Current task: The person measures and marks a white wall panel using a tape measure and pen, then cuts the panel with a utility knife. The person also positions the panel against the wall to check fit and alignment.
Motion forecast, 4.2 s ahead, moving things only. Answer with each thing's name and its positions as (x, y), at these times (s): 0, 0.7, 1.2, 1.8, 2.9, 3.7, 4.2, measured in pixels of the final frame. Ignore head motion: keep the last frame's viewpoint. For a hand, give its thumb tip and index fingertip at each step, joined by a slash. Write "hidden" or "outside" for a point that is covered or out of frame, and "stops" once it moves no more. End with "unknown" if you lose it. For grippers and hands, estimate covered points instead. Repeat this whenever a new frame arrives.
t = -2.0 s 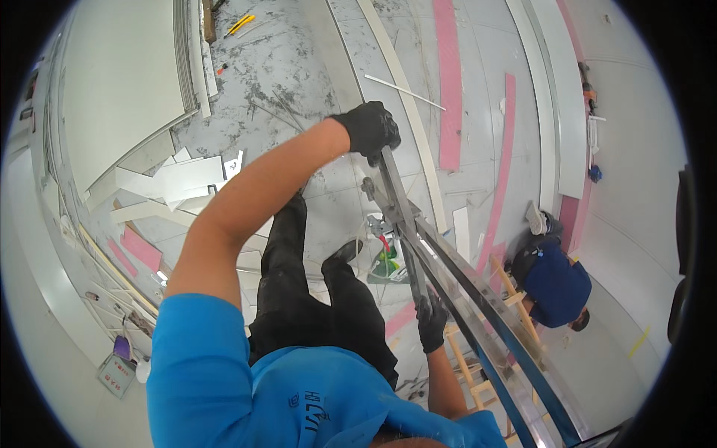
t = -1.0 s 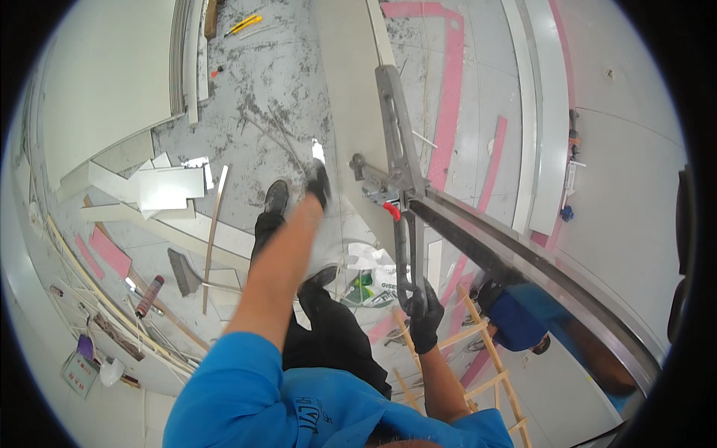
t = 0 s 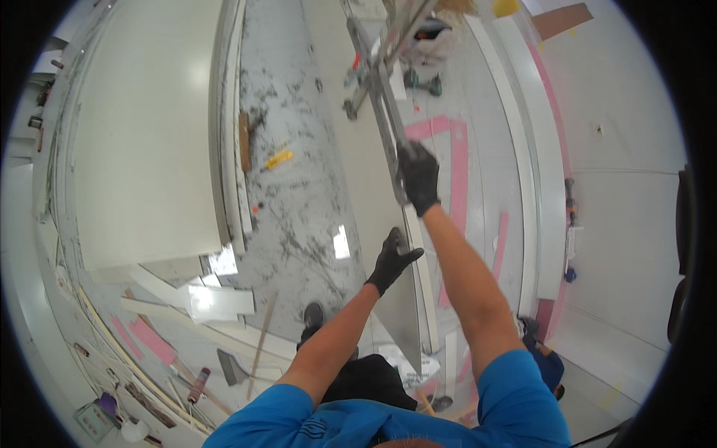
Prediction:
metal T-shaped panel cutter: (390, 50) outside outside outside outside outside outside
long white wall panel: (364, 157) (350, 107) (332, 55) outside outside outside outside
left hand: (414, 252)/(391, 232) (410, 257)/(382, 244) (389, 112)/(364, 116) outside outside outside outside
right hand: (397, 142)/(401, 139) (362, 25)/(364, 26) (364, 35)/(368, 35) outside outside outside outside

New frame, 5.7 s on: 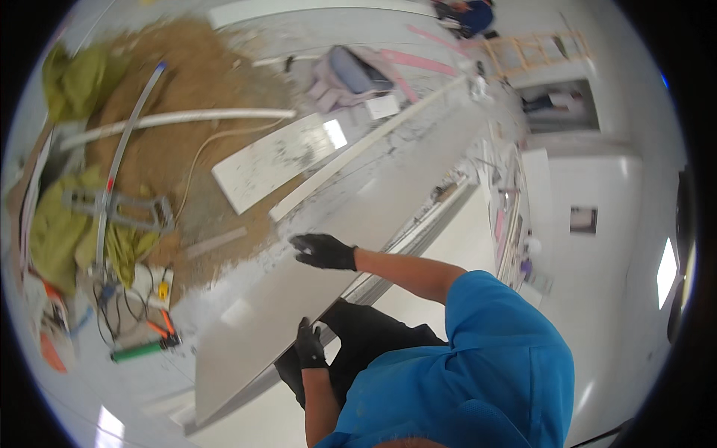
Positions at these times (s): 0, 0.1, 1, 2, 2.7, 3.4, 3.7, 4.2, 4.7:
long white wall panel: (336, 246) (355, 235) (363, 198) (380, 169) (423, 165) (439, 152) (447, 154) (451, 169) (465, 157)
left hand: (301, 323)/(302, 316) (289, 320)/(291, 313) (264, 289)/(271, 291) (333, 249)/(327, 245) (372, 233)/(370, 230) (391, 226)/(388, 225) (397, 228)/(394, 227) (399, 240)/(397, 238) (371, 236)/(368, 236)
right hand: (289, 240)/(286, 230) (330, 253)/(328, 241) (435, 305)/(438, 299) (464, 215)/(464, 212) (445, 154)/(441, 158) (460, 145)/(457, 147) (468, 150)/(464, 152) (484, 155)/(480, 156) (490, 153)/(486, 155)

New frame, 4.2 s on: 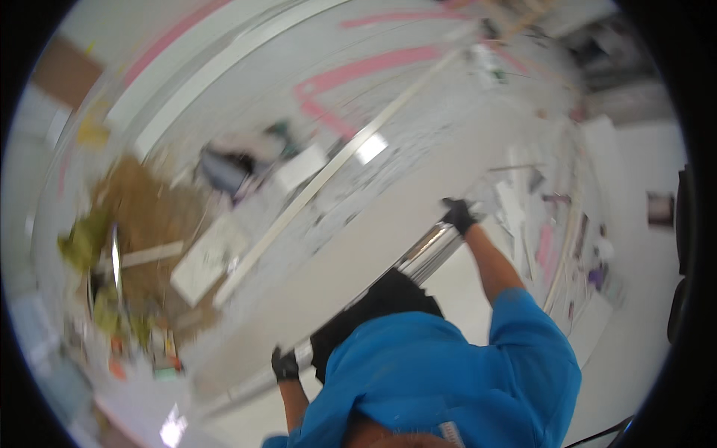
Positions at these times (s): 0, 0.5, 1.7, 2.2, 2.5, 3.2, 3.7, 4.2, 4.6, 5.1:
long white wall panel: (358, 249) (396, 216) (375, 194) (375, 168) (386, 150) (396, 149) (395, 160) (406, 173) (413, 150) (434, 146)
left hand: (276, 344)/(281, 339) (265, 333)/(271, 328) (278, 298)/(278, 299) (327, 249)/(314, 250) (348, 217)/(334, 217) (399, 175)/(383, 184) (411, 156)/(409, 154) (443, 139)/(441, 145) (470, 106)/(468, 112) (477, 114)/(476, 118)
right hand: (438, 197)/(435, 199) (431, 203)/(429, 205) (388, 203)/(388, 204) (475, 288)/(473, 290) (515, 249)/(512, 251) (548, 157)/(545, 159) (556, 105)/(555, 107) (528, 61)/(525, 63) (491, 22)/(490, 24) (477, 10)/(477, 12)

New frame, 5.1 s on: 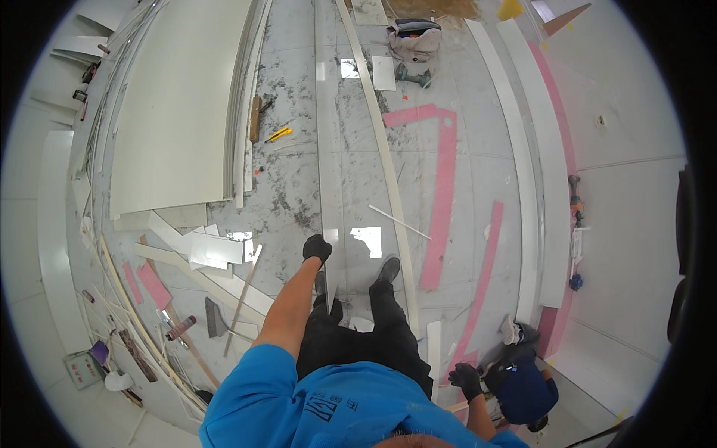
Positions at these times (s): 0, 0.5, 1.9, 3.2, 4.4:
long white wall panel: (328, 146) (323, 143) (328, 63) (325, 13) (216, 3)
left hand: (326, 245)/(323, 244) (329, 252)/(324, 250) (340, 118)/(336, 122) (343, 58)/(344, 65) (210, 11)/(211, 17)
right hand: (459, 365)/(454, 367) (514, 296)/(511, 297) outside outside outside

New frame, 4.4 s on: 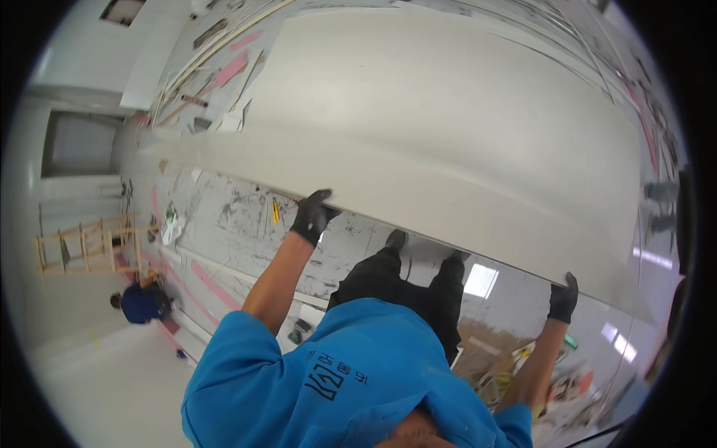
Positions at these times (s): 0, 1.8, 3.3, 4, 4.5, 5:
long white wall panel: (403, 185) (403, 197) (512, 214) (513, 218) (501, 215) (510, 217)
left hand: (324, 191)/(330, 187) (368, 227)/(375, 230) (508, 193)/(516, 177) (507, 192)/(517, 178) unknown
right hand: (567, 274)/(563, 267) (505, 274)/(497, 267) (532, 276)/(523, 274) (533, 282)/(524, 277) (553, 271)/(555, 284) (541, 282)/(533, 280)

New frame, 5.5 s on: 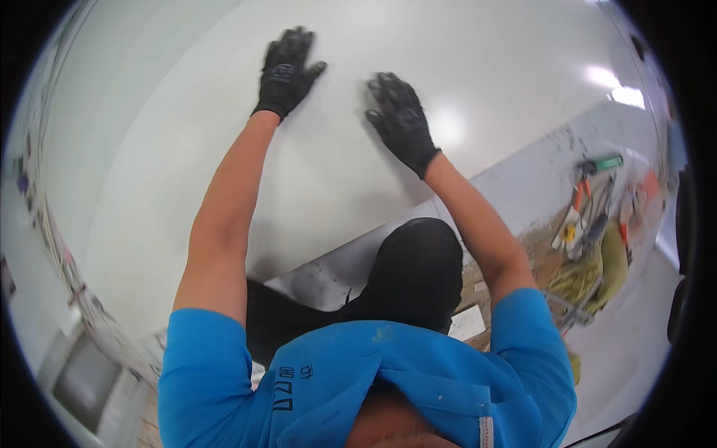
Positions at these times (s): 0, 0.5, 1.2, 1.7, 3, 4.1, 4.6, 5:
long white wall panel: (325, 129) (274, 164) (221, 179) (201, 204) (237, 97) stops
narrow white panel strip: hidden hidden hidden hidden (271, 213) (275, 224) (234, 213) (212, 217)
left hand: (319, 62)/(308, 31) (193, 295)/(201, 289) (184, 298)/(194, 288) (181, 302)/(183, 294) (178, 312)/(181, 300) (143, 314)/(146, 306) (113, 294)/(116, 287) (76, 287)/(78, 281)
right hand: (378, 111)/(381, 82) (286, 108)/(279, 81) (202, 170)/(184, 154) (165, 228)/(148, 221) (212, 220)/(198, 202) (243, 218)/(255, 195) (229, 235)/(261, 213) (517, 145)/(555, 151)

